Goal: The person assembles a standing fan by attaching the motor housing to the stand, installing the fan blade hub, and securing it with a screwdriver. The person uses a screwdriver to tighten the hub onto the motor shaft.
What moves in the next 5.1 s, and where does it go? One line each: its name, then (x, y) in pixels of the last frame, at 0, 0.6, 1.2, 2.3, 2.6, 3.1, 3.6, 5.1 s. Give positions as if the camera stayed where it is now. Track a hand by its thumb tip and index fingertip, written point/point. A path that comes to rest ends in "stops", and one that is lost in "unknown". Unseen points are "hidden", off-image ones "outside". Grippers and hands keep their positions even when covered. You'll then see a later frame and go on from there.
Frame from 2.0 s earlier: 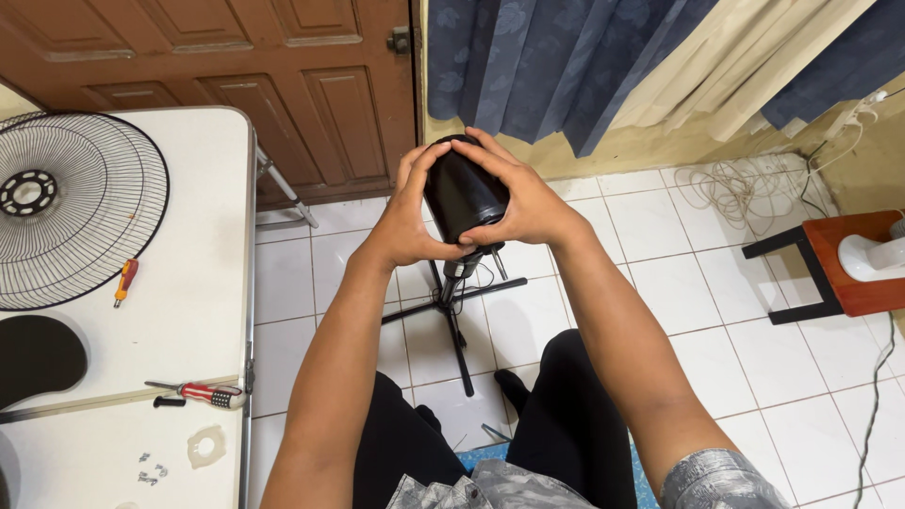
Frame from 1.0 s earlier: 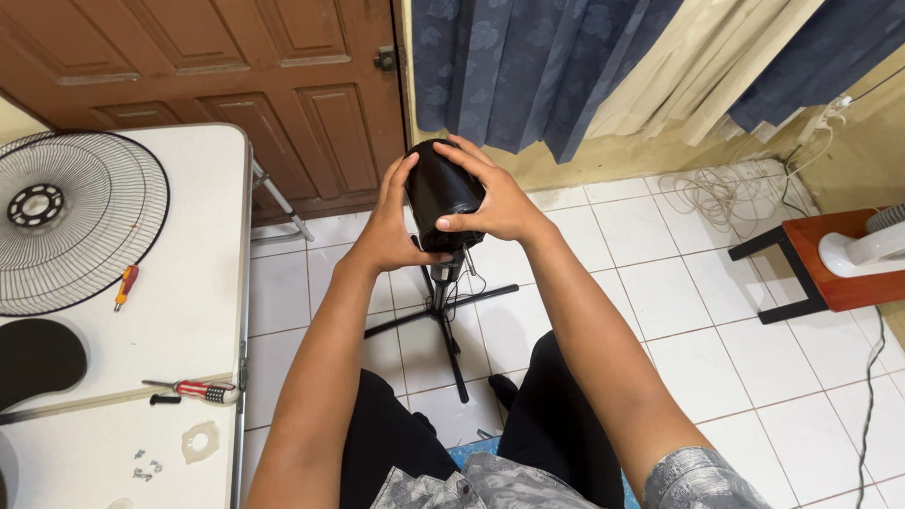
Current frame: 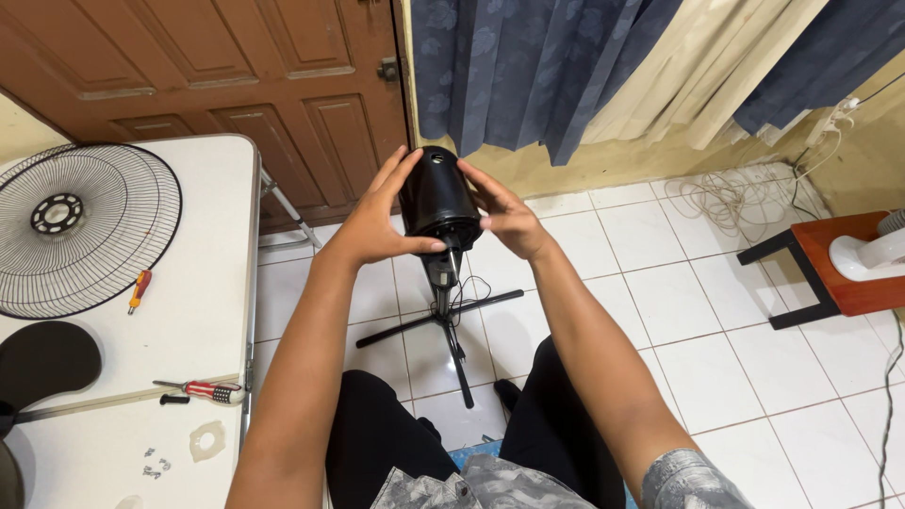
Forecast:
left hand: (440, 255)/(419, 150) (434, 242)/(434, 154) (447, 245)/(435, 156) (448, 252)/(446, 163) (449, 258)/(432, 158) (430, 268)/(423, 164) (435, 281)/(411, 164) (445, 256)/(419, 206)
right hand: (488, 227)/(460, 162) (461, 257)/(459, 152) (461, 258)/(455, 158) (464, 261)/(454, 153) (465, 261)/(451, 156) (452, 268)/(461, 155) (458, 265)/(460, 155) (451, 240)/(459, 150)

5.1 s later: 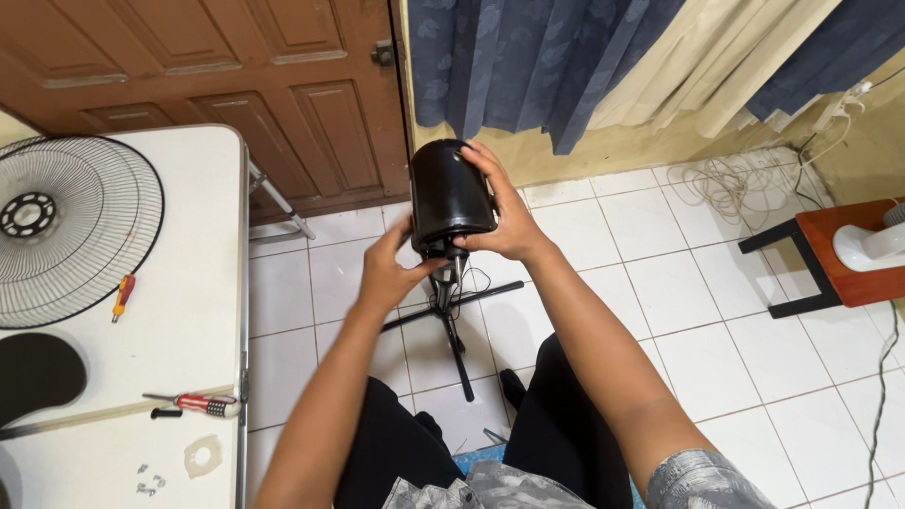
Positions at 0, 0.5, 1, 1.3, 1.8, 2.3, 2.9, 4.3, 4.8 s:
black fan motor on pedestal stand: (451, 211) (448, 214) (445, 214) (437, 206) (433, 200) (436, 206) (449, 207) stops
left hand: (446, 259)/(418, 206) (434, 264)/(426, 256) (421, 264)/(417, 250) (422, 242)/(385, 189) (406, 239)/(398, 189) (431, 234)/(403, 166) (439, 244)/(419, 173) (460, 239)/(446, 156) (462, 209)/(449, 144)
right hand: (454, 246)/(463, 148) (453, 244)/(466, 152) (454, 249)/(474, 150) (473, 223)/(477, 168) (458, 251)/(466, 195) (415, 241)/(447, 221) (423, 261)/(434, 228) (471, 228)/(468, 160) (475, 195)/(469, 147)

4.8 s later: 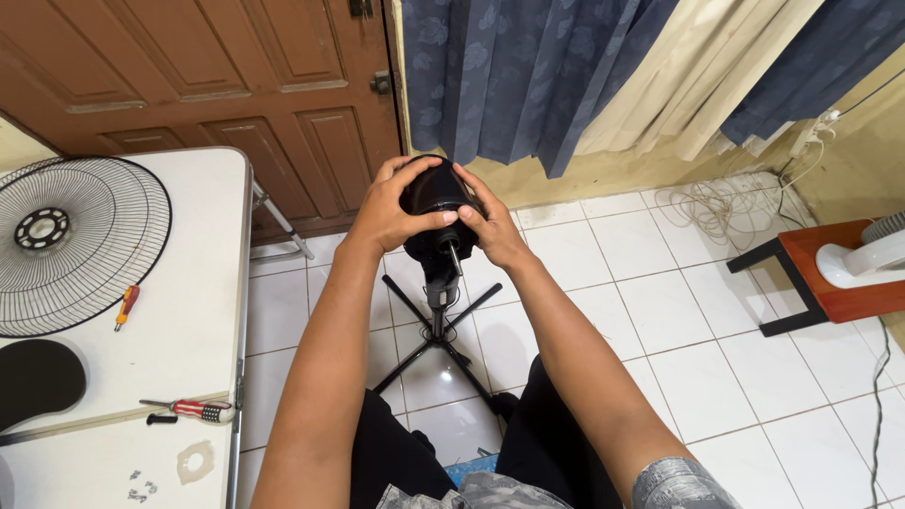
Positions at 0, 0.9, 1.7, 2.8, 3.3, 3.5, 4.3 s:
black fan motor on pedestal stand: (437, 223) (442, 222) (444, 212) (447, 205) (447, 202) (447, 204) (437, 206)
left hand: (450, 221)/(437, 162) (440, 232)/(411, 178) (426, 225)/(406, 181) (431, 220)/(413, 177) (429, 212)/(413, 174) (427, 211)/(412, 176) (353, 315)/(346, 297)
right hand: (461, 208)/(457, 166) (477, 210)/(471, 181) (472, 222)/(475, 188) (468, 228)/(460, 216) (469, 226)/(461, 222) (467, 228)/(460, 221) (416, 298)/(412, 288)

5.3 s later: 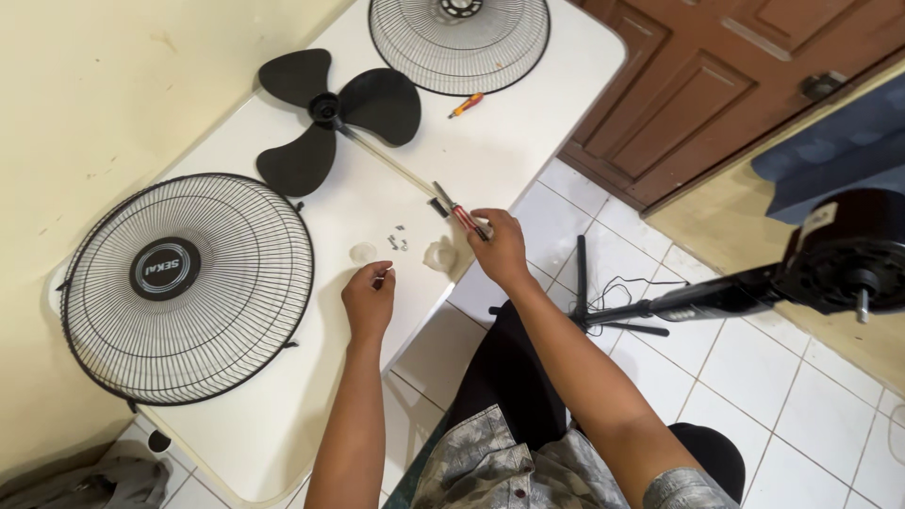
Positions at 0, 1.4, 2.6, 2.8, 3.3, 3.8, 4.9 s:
red and white handled screwdriver: (465, 218) (480, 237) (497, 239) (504, 239) (582, 270) (671, 320) (789, 400)
small silver screw: hidden hidden (406, 223) (441, 199) (545, 213) (626, 246) (782, 322)
left hand: (392, 272)/(389, 264) (402, 235)/(403, 235) (412, 224)/(408, 217) (441, 205)/(441, 203) (532, 211)/(539, 202) (620, 236)/(628, 241) (781, 310)/(789, 316)
right hand: (470, 233)/(474, 213) (484, 256)/(480, 229) (497, 257)/(495, 228) (501, 256)/(501, 227) (575, 289)/(582, 255) (654, 334)/(671, 299) (769, 415)/(786, 386)

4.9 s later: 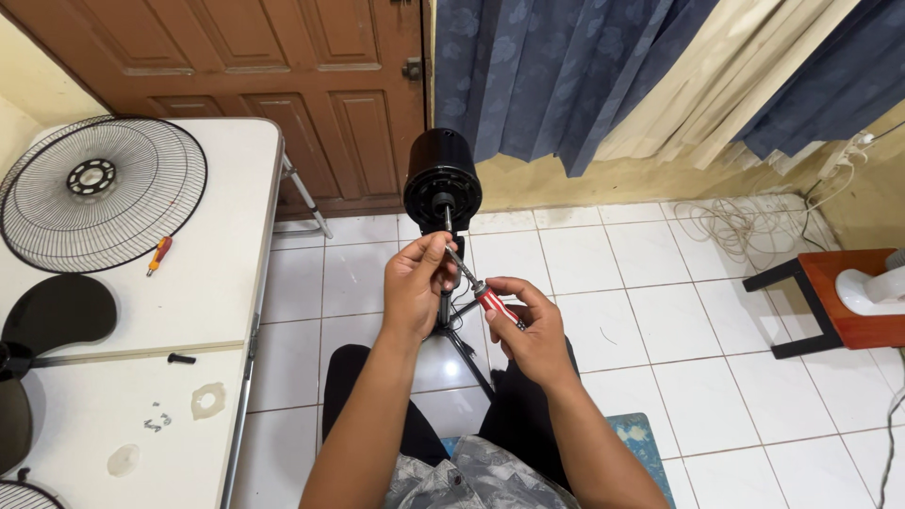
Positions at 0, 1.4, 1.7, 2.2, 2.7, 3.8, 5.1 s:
black fan motor on pedestal stand: (443, 191) (456, 189) (469, 188) stops
red and white handled screwdriver: (485, 296) (514, 271) (518, 264) (530, 261) (522, 265) (516, 257) (513, 238)
small silver screw: (447, 246) (491, 214) (493, 205) (508, 205) (496, 206) (493, 203) hidden
left hand: (437, 240)/(450, 238) (443, 196)/(459, 143) (465, 194)/(470, 142) (468, 189)/(466, 138) (467, 199)/(468, 141) (462, 194)/(464, 137) (461, 193)/(465, 137)
right hand: (487, 314)/(488, 284) (513, 285)/(515, 259) (517, 277)/(518, 251) (527, 274)/(531, 248) (519, 281)/(521, 252) (512, 271)/(516, 245) (510, 256)/(516, 238)

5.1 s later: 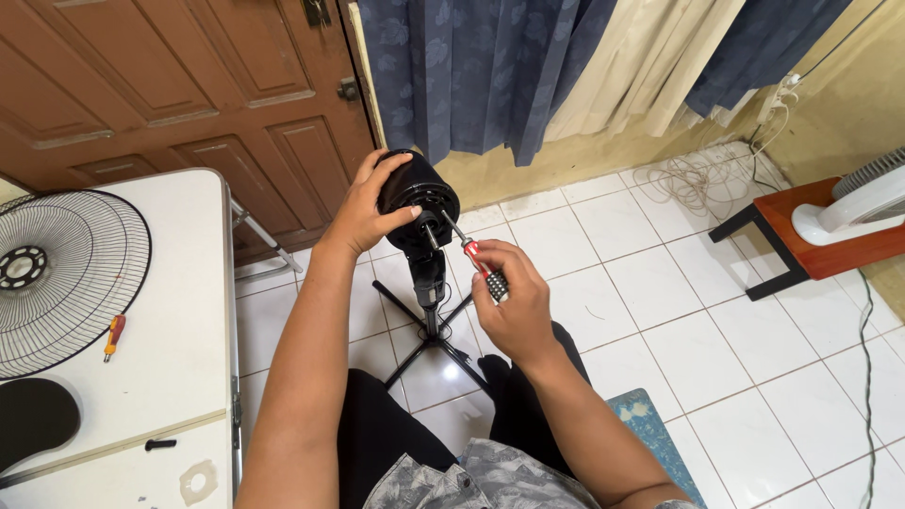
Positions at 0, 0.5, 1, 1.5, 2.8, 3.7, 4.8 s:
red and white handled screwdriver: (475, 254) (470, 252) (462, 247) (465, 231) (458, 233) stops
left hand: (416, 215)/(408, 158) (414, 210)/(407, 154) (412, 207)/(404, 153) (410, 198)/(401, 148) stops
right hand: (476, 274)/(478, 255) (473, 277)/(485, 263) (465, 279)/(473, 257) (462, 246)/(473, 242) (449, 254)/(467, 225) (451, 269)/(451, 240) (450, 270)/(453, 245)

